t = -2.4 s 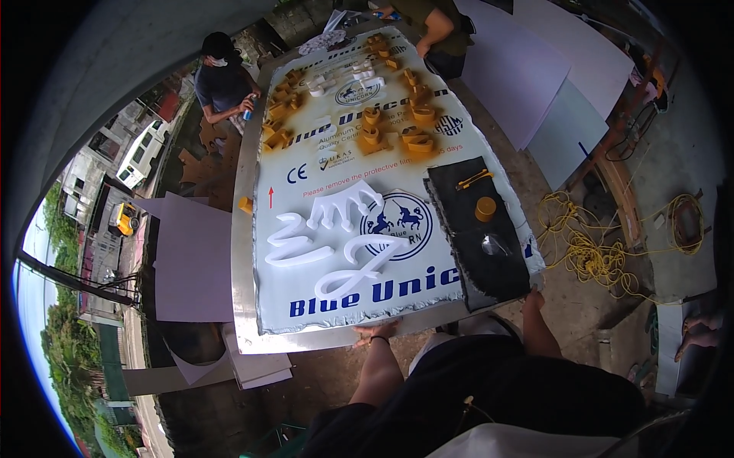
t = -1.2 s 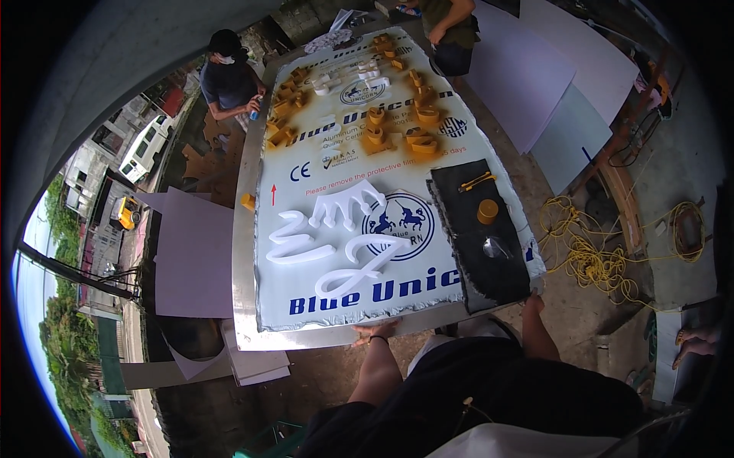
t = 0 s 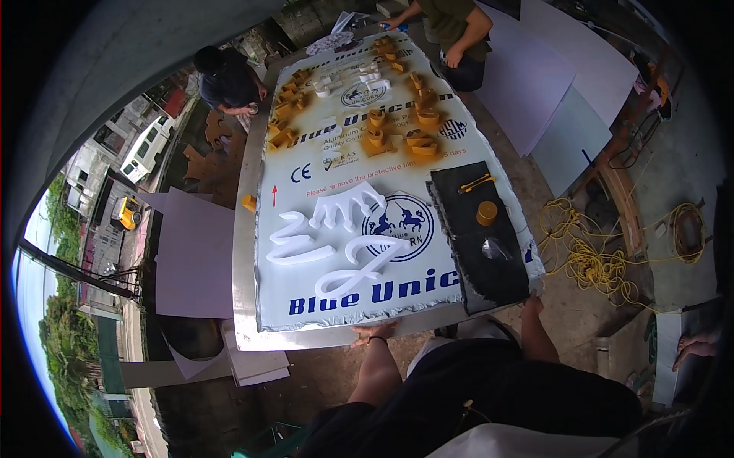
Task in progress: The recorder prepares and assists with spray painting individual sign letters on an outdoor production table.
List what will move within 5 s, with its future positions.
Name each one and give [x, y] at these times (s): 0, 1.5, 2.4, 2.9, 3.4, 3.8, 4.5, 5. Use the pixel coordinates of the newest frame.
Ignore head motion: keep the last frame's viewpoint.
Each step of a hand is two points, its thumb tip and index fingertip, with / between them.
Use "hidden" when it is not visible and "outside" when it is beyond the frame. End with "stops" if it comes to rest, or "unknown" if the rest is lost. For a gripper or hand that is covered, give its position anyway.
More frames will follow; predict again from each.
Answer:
right hand: [535, 289]/[527, 298] [534, 290]/[527, 299] [600, 366]/[595, 371] [583, 362]/[579, 365] [577, 356]/[575, 358] [577, 361]/[576, 362] [578, 372]/[575, 374] [578, 372]/[576, 374]

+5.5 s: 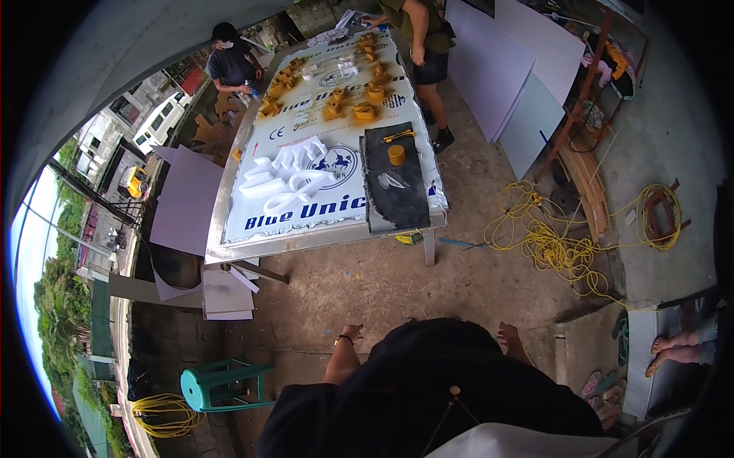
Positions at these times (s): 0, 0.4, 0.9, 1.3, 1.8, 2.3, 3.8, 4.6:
left hand: [362, 324]/[361, 332] [362, 324]/[361, 330] [364, 325]/[362, 332] [363, 329]/[362, 336] [365, 331]/[363, 336] [367, 332]/[363, 336] [333, 350]/[336, 354] [305, 349]/[300, 357]
right hand: [503, 323]/[502, 328] [502, 326]/[502, 331] [503, 330]/[503, 333] [505, 327]/[503, 331] [510, 325]/[507, 329] [522, 322]/[515, 323] [475, 293]/[473, 297] [347, 231]/[348, 236]

